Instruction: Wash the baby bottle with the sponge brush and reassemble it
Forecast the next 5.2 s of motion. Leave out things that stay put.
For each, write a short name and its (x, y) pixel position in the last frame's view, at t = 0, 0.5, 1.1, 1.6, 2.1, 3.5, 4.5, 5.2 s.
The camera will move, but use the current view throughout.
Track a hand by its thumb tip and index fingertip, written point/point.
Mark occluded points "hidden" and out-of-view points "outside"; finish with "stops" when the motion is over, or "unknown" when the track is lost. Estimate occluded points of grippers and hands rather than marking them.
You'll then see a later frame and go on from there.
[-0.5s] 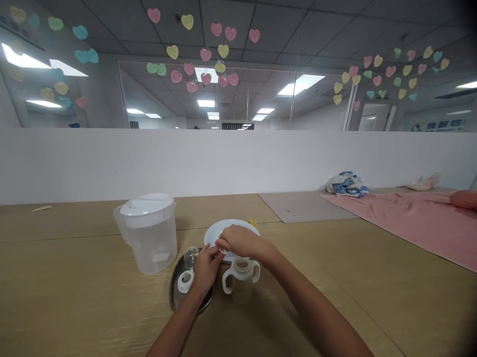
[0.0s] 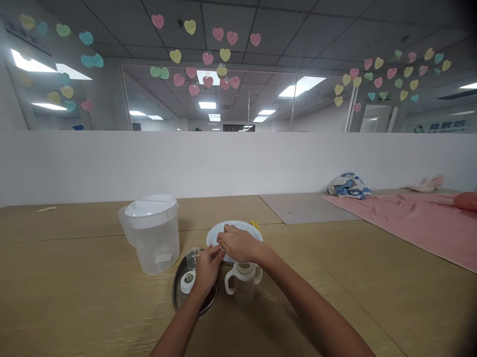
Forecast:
clear bottle straw with round disc: (222, 247) (220, 245) (225, 245) (228, 247) (229, 245) (226, 244) hidden (227, 216)
thin wire straw brush: hidden hidden hidden (230, 232) (243, 218) hidden (230, 246) (230, 246)
left hand: (226, 248)/(231, 250) (225, 246)/(228, 247) (226, 250)/(229, 257) (228, 251)/(231, 254) (228, 251)/(231, 255) (228, 248)/(231, 257) (206, 246)/(207, 246) (205, 252)/(206, 255)
right hand: (222, 243)/(221, 246) (222, 239)/(222, 243) (228, 226)/(215, 226) (233, 215)/(220, 214) (255, 194)/(253, 194) (234, 247)/(224, 242) (244, 246)/(243, 249) (230, 220)/(227, 225)

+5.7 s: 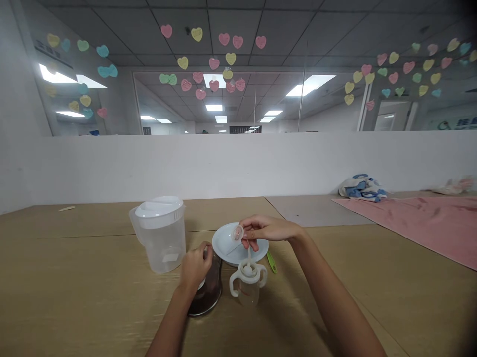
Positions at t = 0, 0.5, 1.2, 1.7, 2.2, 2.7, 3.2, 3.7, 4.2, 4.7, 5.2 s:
white collar ring with nipple: (200, 283) (205, 278) (207, 273) (199, 270) (204, 280) (221, 240) (222, 241) (224, 240) (223, 241) (220, 241) (219, 242)
clear bottle straw with round disc: (238, 233) (241, 242) (251, 264) stops
left hand: (209, 248)/(211, 248) (212, 245)/(214, 245) (202, 236)/(203, 235) (197, 237)/(195, 243) unknown
right hand: (243, 238)/(245, 245) (248, 253)/(244, 253) (245, 262)/(240, 258) (225, 245)/(225, 247) (206, 282)/(205, 273) (221, 248)/(221, 239) (222, 248)/(221, 239) (226, 238)/(222, 238) (229, 233)/(225, 236) (226, 233)/(225, 235) (226, 232)/(228, 232)

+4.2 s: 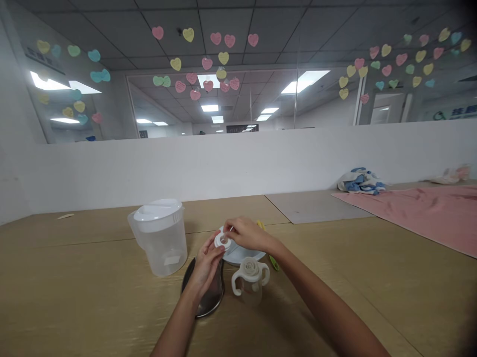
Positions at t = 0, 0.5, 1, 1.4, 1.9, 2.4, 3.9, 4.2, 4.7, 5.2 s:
white collar ring with nipple: (223, 241) (220, 241) (219, 242) (224, 239) (223, 243) (218, 240) (237, 233) (250, 259) (247, 262) (248, 262)
left hand: (224, 246)/(220, 231) (221, 247)/(218, 233) (220, 247)/(217, 232) (218, 239)/(222, 231) (227, 249)/(218, 238) (220, 247)/(211, 237) (228, 248)/(228, 237) (255, 288)/(250, 259) (254, 278)/(246, 256) (252, 278)/(242, 257)
right hand: (229, 233)/(226, 236) (226, 233)/(225, 235) (225, 231)/(228, 232) (231, 230)/(223, 233) (224, 235)/(225, 239) (220, 225)/(223, 231) (235, 225)/(239, 226) (249, 252)/(247, 250) (254, 249)/(242, 256) (244, 244)/(242, 248)

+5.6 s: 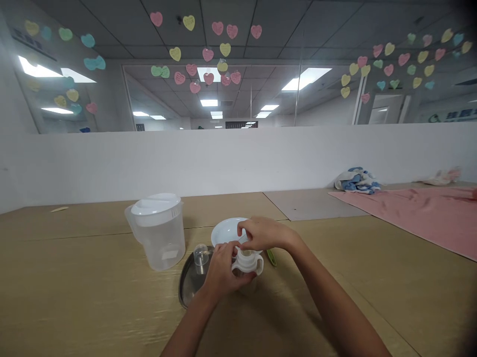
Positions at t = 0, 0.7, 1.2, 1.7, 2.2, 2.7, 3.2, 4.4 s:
clear dome bottle cap: (201, 258) (201, 258) (201, 258) (201, 258) (201, 258) (205, 245) (205, 235) (246, 248)
left hand: (250, 272)/(242, 250) (253, 273)/(241, 248) (254, 273)/(241, 245) (251, 273)/(243, 250) (247, 272)/(241, 249) (210, 243)/(207, 230) (208, 240)/(202, 229) (256, 274)/(240, 237)
right hand: (240, 247)/(240, 239) (237, 254)/(236, 242) (237, 252)/(241, 245) (247, 264)/(243, 256) (243, 262)/(245, 255) (246, 264)/(247, 251) (245, 264)/(245, 252) (246, 267)/(249, 238)

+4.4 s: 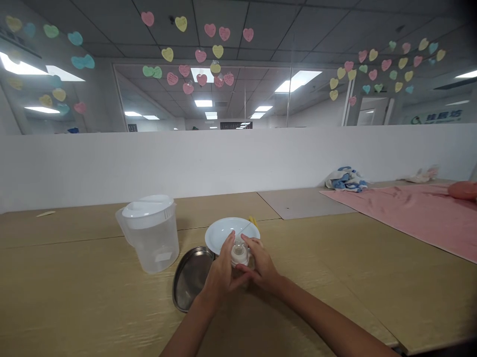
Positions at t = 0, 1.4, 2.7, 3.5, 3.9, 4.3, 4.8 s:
clear dome bottle cap: (239, 247) (239, 247) (241, 247) (241, 247) (242, 245) (241, 245) (262, 225)
left hand: (249, 272)/(234, 237) (249, 268)/(235, 240) (249, 273)/(236, 239) (246, 271)/(237, 236) (245, 272)/(237, 236) (244, 271)/(235, 237) (248, 273)/(239, 246)
right hand: (239, 265)/(242, 238) (241, 263)/(241, 238) (242, 263)/(244, 238) (241, 257)/(242, 248) (242, 257)/(241, 247) (241, 254)/(242, 247) (262, 234)/(265, 218)

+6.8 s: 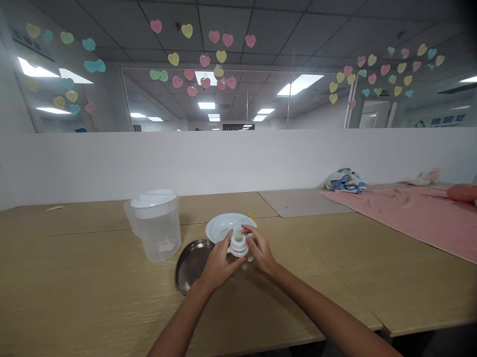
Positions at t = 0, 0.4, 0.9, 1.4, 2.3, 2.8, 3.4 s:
white collar ring with nipple: (238, 242) (239, 237) (248, 222) (255, 217) (268, 210) (264, 213) (260, 217)
right hand: (247, 237)/(243, 227) (251, 235)/(246, 227) (248, 229)/(247, 221) (254, 224)/(254, 219) (264, 217)/(270, 216) (260, 220)/(266, 215) (256, 222)/(263, 215)

